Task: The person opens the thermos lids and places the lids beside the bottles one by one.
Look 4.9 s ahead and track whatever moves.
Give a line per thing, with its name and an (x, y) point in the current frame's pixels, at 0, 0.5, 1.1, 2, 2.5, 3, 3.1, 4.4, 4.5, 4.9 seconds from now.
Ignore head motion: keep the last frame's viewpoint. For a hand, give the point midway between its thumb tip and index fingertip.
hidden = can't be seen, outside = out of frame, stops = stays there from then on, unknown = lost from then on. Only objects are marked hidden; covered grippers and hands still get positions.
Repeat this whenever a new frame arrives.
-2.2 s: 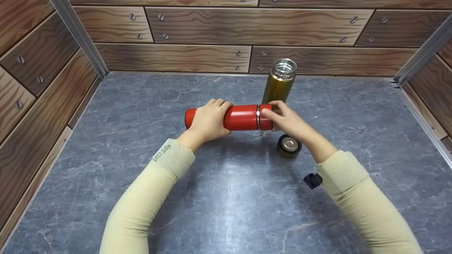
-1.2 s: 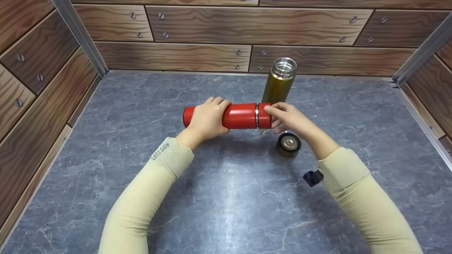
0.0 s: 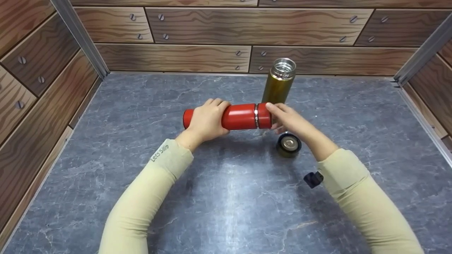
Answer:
red thermos bottle: (222, 117) (221, 117) (221, 117) (220, 115) (218, 107) (217, 103) stops
red thermos lid: (265, 116) (263, 116) (264, 116) (268, 114) (270, 122) (253, 136) (248, 139) (236, 151) stops
left hand: (236, 122) (235, 121) (236, 121) (234, 119) (231, 112) (229, 107) stops
right hand: (272, 113) (270, 112) (268, 113) (271, 114) (269, 124) (257, 139) (253, 143) (245, 153) (245, 152) (251, 141)

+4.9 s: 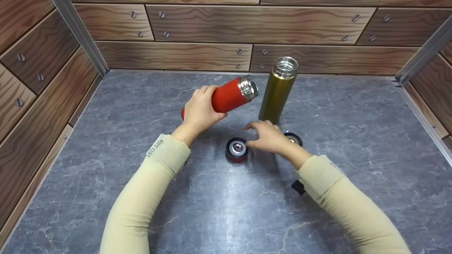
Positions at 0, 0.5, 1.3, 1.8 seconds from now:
red thermos bottle: (218, 100) (222, 95) (222, 91) (225, 90)
left hand: (230, 105) (230, 101) (230, 94) (235, 93)
right hand: (252, 140) (267, 129) (280, 125) (281, 125)

